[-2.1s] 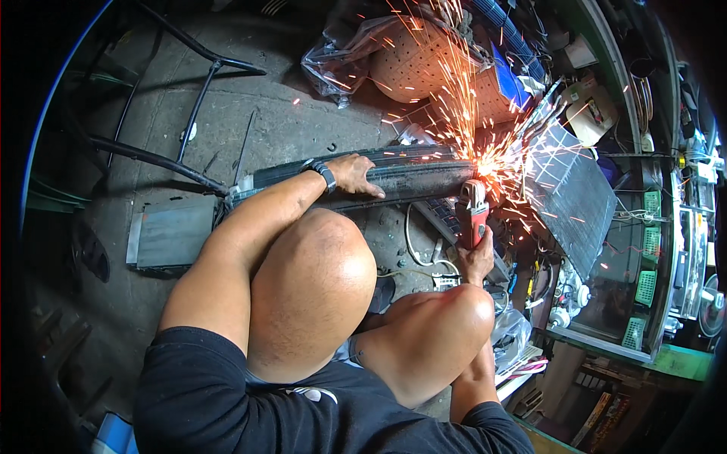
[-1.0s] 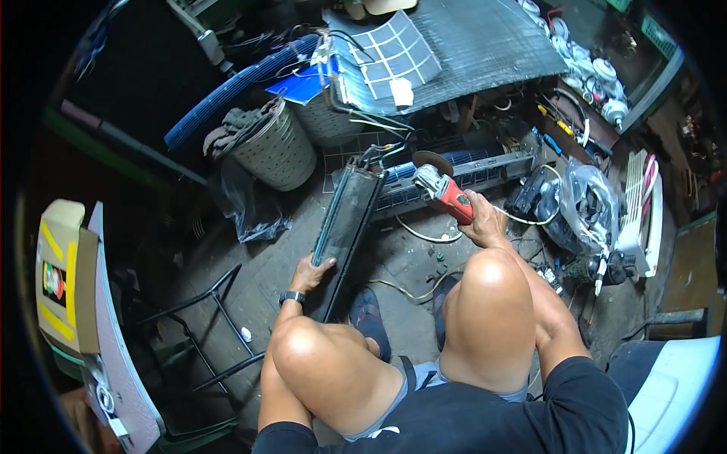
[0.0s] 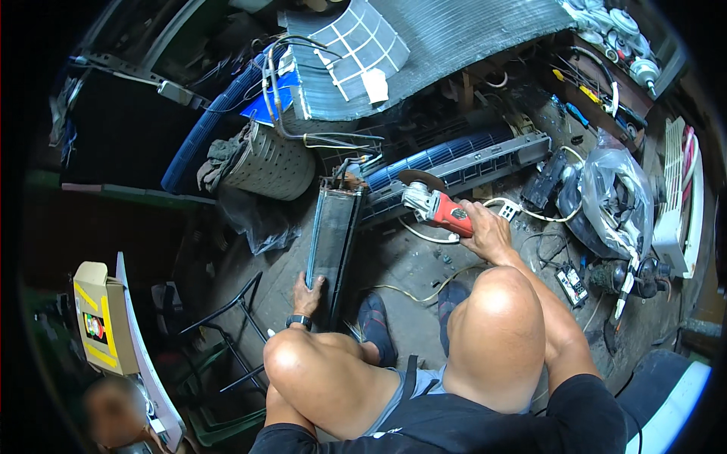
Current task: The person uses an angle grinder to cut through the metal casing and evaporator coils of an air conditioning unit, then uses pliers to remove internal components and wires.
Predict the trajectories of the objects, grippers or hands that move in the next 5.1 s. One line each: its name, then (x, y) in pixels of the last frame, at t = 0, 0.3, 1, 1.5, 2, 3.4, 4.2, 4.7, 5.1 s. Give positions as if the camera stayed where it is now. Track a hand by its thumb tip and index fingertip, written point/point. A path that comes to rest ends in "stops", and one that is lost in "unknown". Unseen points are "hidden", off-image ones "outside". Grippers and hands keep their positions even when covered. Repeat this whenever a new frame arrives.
red angle grinder: (441, 209) (432, 209) (412, 199) (382, 196) (384, 190) (386, 189) (383, 191) (421, 189) (464, 195)
long finned evaporator coil: (331, 252) (336, 249) (363, 228) (373, 235) (379, 232) (380, 229) (378, 230) (376, 227) (358, 219)
left hand: (322, 277)/(311, 278) (322, 277)/(309, 276) (330, 274)/(318, 271) (331, 273)/(321, 270) (329, 273)/(322, 270) (336, 273)/(325, 271) (336, 273)/(325, 271) (328, 272)/(318, 269) (323, 270)/(309, 266)
right hand: (463, 238)/(463, 205) (457, 240)/(454, 205) (441, 232)/(433, 194) (422, 224)/(399, 189) (419, 220)/(400, 183) (421, 220)/(403, 180) (420, 221)/(400, 184) (442, 235)/(449, 195) (445, 233)/(466, 198)

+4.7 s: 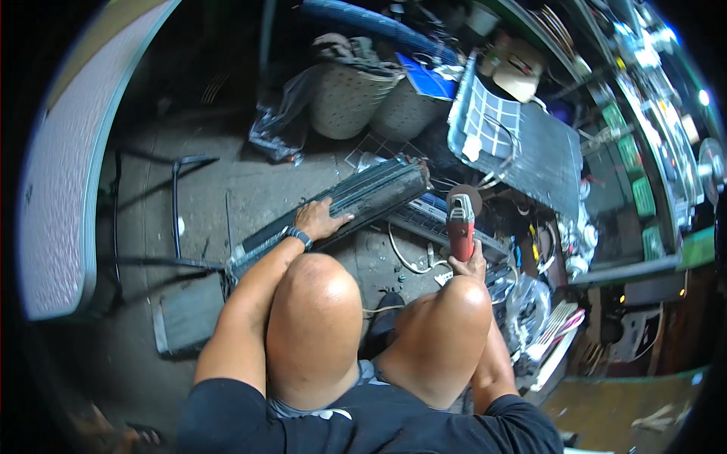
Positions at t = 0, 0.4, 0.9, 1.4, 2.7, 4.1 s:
red angle grinder: (461, 224) (478, 245) (493, 250) (515, 220) (434, 110) (209, 197)
long finned evaporator coil: (335, 213) (343, 198) (330, 189) (324, 208) stops
left hand: (351, 217)/(328, 206) (338, 211)/(315, 196) (332, 211)/(320, 178) (492, 258)/(480, 244) (407, 171)/(378, 127) (209, 229)/(194, 215)
right hand: (451, 258)/(472, 240) (462, 257)/(477, 249) (507, 250)/(493, 247) (528, 220)/(513, 221) (436, 175)/(419, 162) (437, 324)/(434, 319)

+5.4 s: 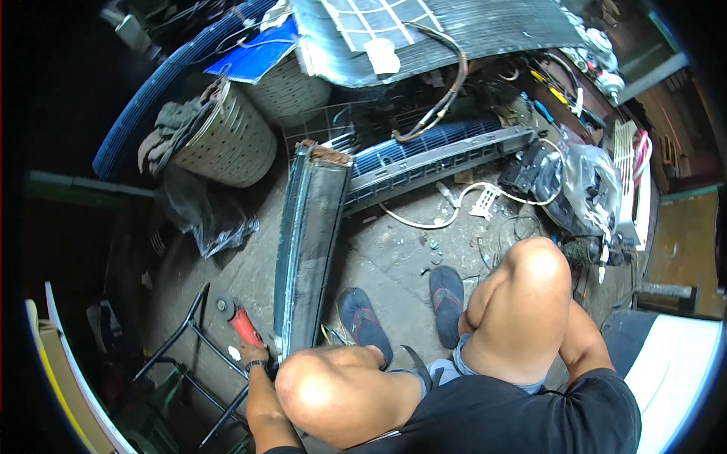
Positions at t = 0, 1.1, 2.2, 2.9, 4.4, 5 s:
bent copper pipes: (458, 83) (519, 75) (569, 275) (565, 293) stops
left hand: (263, 346)/(237, 339) (215, 347)/(209, 335) (334, 187)/(305, 181) (351, 206)/(321, 197) (393, 180)/(384, 176) (406, 207)/(376, 173)
right hand: (494, 317)/(485, 324) (491, 70)/(486, 73) (575, 258)/(572, 254) (537, 297)/(535, 300) (499, 275)/(493, 279) (507, 205)/(505, 196)

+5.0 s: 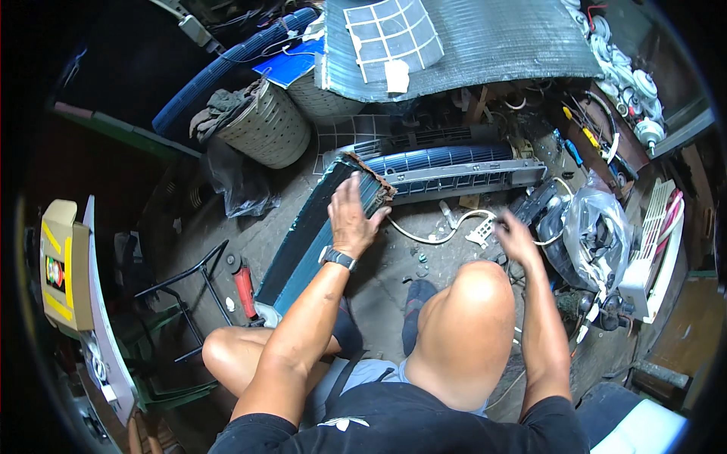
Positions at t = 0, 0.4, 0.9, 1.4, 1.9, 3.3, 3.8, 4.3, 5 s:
long finned evaporator coil: (312, 236) (303, 258) (303, 258) (303, 258) (303, 258) (300, 229) (280, 231) (276, 201) (270, 209)
left hand: (379, 214)/(354, 180) (291, 309)/(273, 268) (317, 273)/(341, 245) (341, 271)/(375, 251) (362, 277)/(365, 266) (299, 239)/(293, 225) (252, 223)/(258, 236) (233, 207)/(258, 195) (224, 218)/(250, 198)
right hand: (488, 233)/(490, 225) (322, 242)/(324, 200) (332, 235)/(325, 219) (366, 239)/(364, 222) (338, 291)/(340, 270) (485, 344)/(488, 333) (480, 337)/(484, 329) (484, 339)/(488, 330) (464, 318)/(469, 312)

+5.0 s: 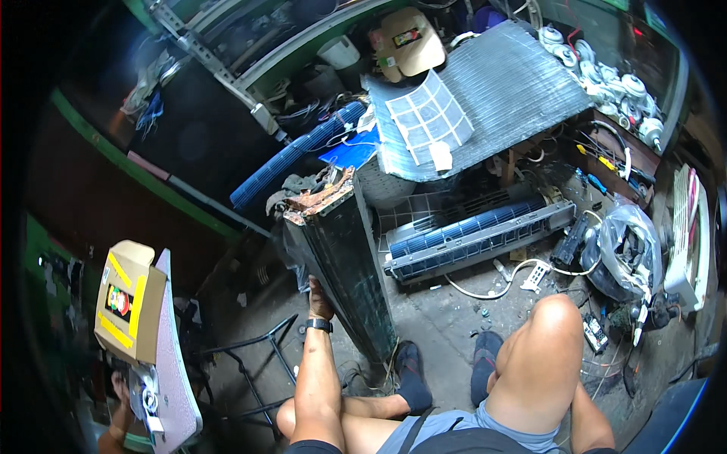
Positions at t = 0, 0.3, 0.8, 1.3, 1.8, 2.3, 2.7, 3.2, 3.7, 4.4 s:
long finned evaporator coil: (346, 272) (327, 272) (309, 275) (374, 279) (328, 267) (325, 257) (317, 269) (311, 274) (326, 286) (322, 276)
left hand: (307, 276)/(329, 262) (283, 272)/(303, 256) (240, 295)/(264, 263) (290, 306)/(306, 277) (238, 268)/(251, 262) (241, 227)/(254, 220) (247, 237)/(256, 234) (242, 248)/(256, 241) (253, 246)/(263, 241) (256, 237)/(264, 233)
right hand: (527, 359)/(531, 355) (542, 368)/(546, 363) (554, 371)/(557, 363) (591, 334)/(589, 330) (536, 400)/(548, 387) (517, 367)/(521, 355) (529, 365)/(531, 357) (540, 365)/(528, 365) (553, 431)/(560, 430) outside

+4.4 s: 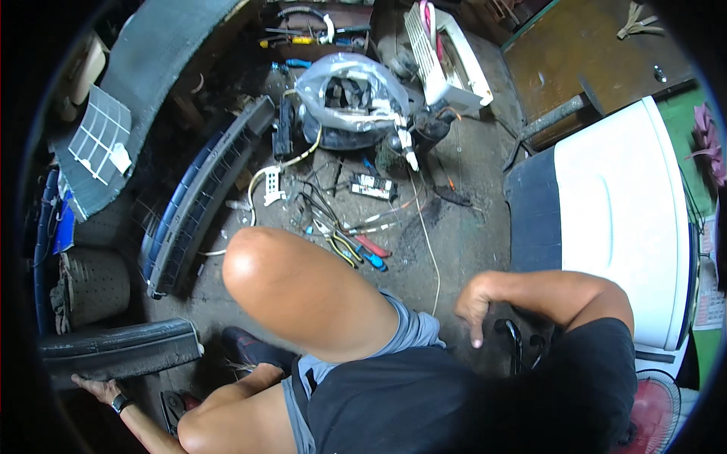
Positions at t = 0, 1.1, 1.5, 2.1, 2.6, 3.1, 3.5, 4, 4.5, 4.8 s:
long finned evaporator coil: (119, 352) (106, 353) (116, 364) (102, 342) (84, 336) (75, 337) (71, 341) (88, 343) (84, 336) (81, 333)
yellow-handled pliers: (338, 244) (338, 244) (338, 244) (343, 216) (347, 189) (167, 260) (173, 271) (188, 268) (182, 276) (149, 264)
left hand: (79, 369)/(82, 359) (77, 350)/(77, 347) (78, 383)/(83, 368) (69, 378)/(71, 352) unknown
right hand: (480, 354)/(483, 333) (414, 286)/(418, 272) (362, 271)/(363, 245) (347, 263)/(349, 260) (341, 196)/(340, 197) (159, 274)/(170, 259) (169, 287)/(178, 274) (177, 283)/(191, 274) (177, 294)/(188, 285) (155, 300)/(162, 285)

